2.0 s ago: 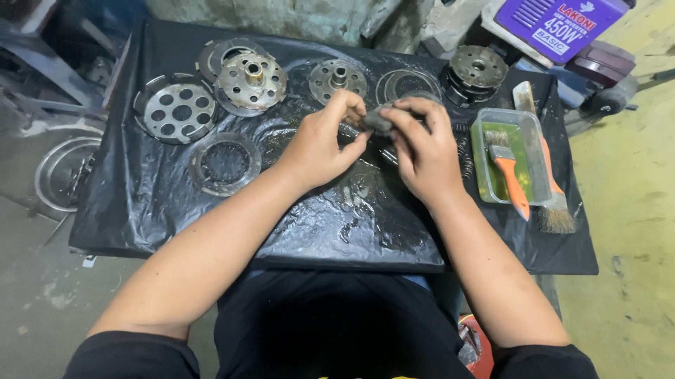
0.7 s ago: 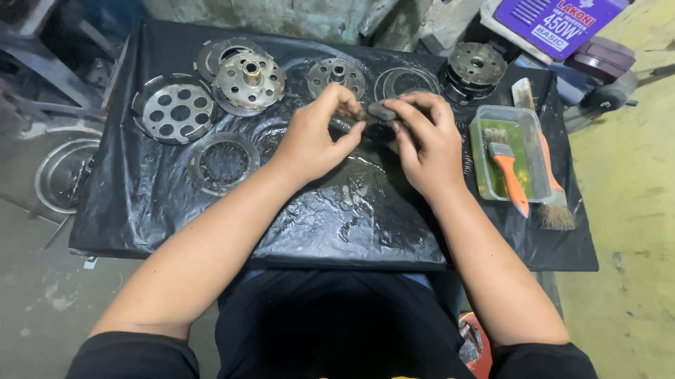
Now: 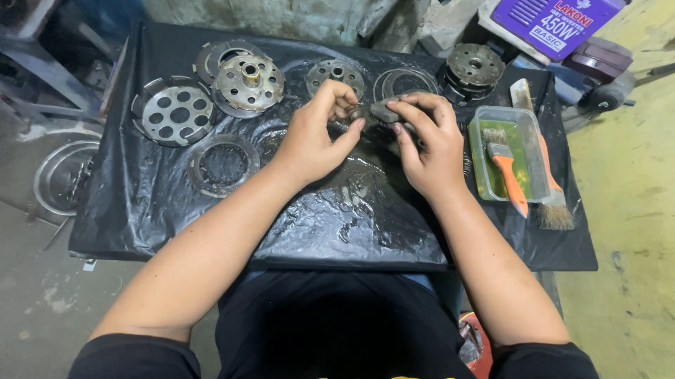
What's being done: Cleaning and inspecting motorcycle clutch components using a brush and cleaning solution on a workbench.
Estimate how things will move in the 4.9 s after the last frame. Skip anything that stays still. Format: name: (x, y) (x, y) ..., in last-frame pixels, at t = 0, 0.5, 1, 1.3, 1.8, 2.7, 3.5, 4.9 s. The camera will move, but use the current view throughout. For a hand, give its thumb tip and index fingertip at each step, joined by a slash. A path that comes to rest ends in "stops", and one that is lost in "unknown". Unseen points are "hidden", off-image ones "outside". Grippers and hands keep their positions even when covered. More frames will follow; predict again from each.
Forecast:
left hand: (359, 122)/(352, 106) (359, 119)/(363, 100) (360, 116)/(364, 107) (366, 124)/(367, 115) stops

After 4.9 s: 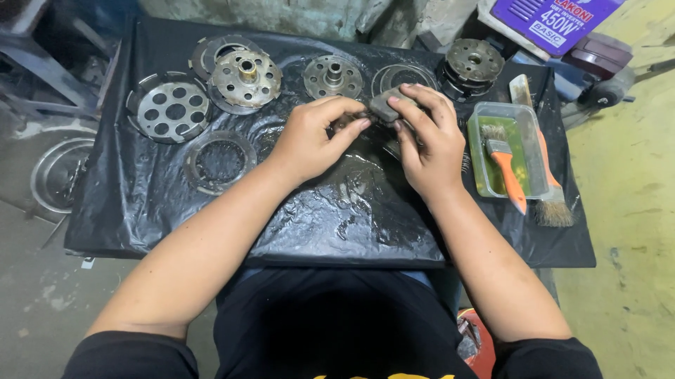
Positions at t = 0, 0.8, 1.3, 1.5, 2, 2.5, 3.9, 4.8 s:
dark grey scrub brush: (386, 107) (389, 107) (380, 114) (388, 106) (392, 105) (380, 117) (407, 98) (439, 95)
left hand: (363, 120)/(369, 110) (363, 118)/(366, 109) (363, 124)/(367, 113) (365, 120)/(368, 111) (365, 123)/(370, 111) (361, 123)/(368, 111) (363, 117)/(365, 111) (367, 128)/(363, 124)
right hand: (399, 118)/(391, 100) (403, 116)/(395, 97) (394, 124)/(386, 107) (404, 116)/(396, 98) (407, 115)/(398, 96) (394, 126)/(385, 107) (416, 108)/(411, 92) (448, 111)/(451, 86)

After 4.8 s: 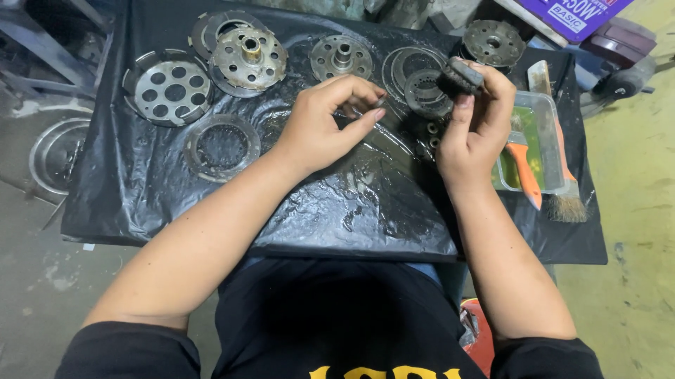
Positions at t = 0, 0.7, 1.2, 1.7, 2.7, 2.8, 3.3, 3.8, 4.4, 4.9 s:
dark grey scrub brush: (460, 79) (460, 78) (456, 81) (437, 86) (477, 78) (495, 70) (511, 68) (513, 69) (460, 78) (421, 104)
small metal bearing ring: (380, 102) (373, 96) (366, 81) (281, 71) hidden hidden (268, 97) stops
small metal spacer ring: hidden hidden hidden hidden (419, 149) (419, 149) (419, 149) (427, 147) (390, 84) (386, 85)
left hand: (379, 114)/(375, 109) (379, 110)/(371, 102) (362, 93)/(363, 88) (282, 78)/(288, 63) (282, 90)/(294, 77) (308, 107)/(318, 96) (413, 152)/(416, 144) (419, 158)/(425, 142) (380, 84)/(393, 79) (372, 91)/(387, 77)
right hand: (469, 97)/(473, 69) (470, 97)/(475, 69) (463, 96)/(468, 70) (451, 104)/(452, 77) (490, 100)/(504, 72) (510, 94)/(532, 66) (530, 93)/(551, 73) (528, 92)/(549, 72) (479, 89)/(491, 65) (440, 103)/(441, 82)

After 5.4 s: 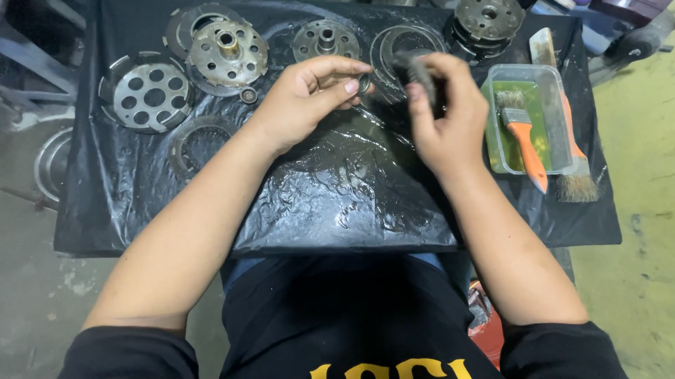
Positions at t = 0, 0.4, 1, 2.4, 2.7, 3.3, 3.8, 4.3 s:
dark grey scrub brush: (420, 84) (385, 93) (390, 88) (384, 79) (379, 84) (395, 73) (383, 84) (382, 85)
right hand: (418, 87)/(419, 64) (389, 106)/(390, 77) (398, 97)/(394, 72) (403, 94)/(388, 70) (399, 98)/(383, 78) (411, 86)/(400, 65) (401, 96)/(390, 75) (399, 96)/(387, 76)

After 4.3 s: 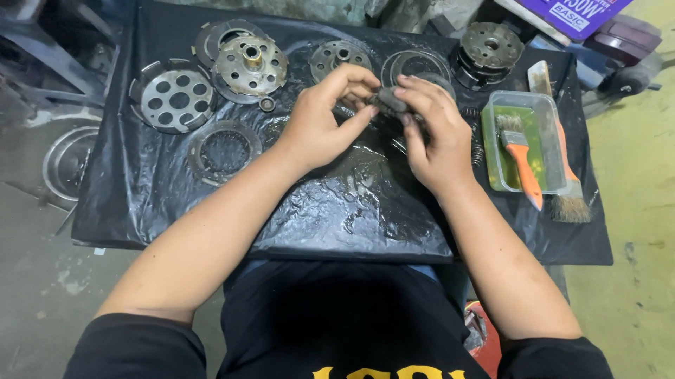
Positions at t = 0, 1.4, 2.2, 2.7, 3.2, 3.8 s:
dark grey scrub brush: (392, 101) (401, 92) (404, 92) (389, 105) (402, 92) (387, 108)
right hand: (407, 112)/(398, 94) (414, 106)/(406, 86) (421, 105)/(412, 84) (408, 115)/(396, 100) (414, 108)/(407, 88) (405, 118)/(397, 102)

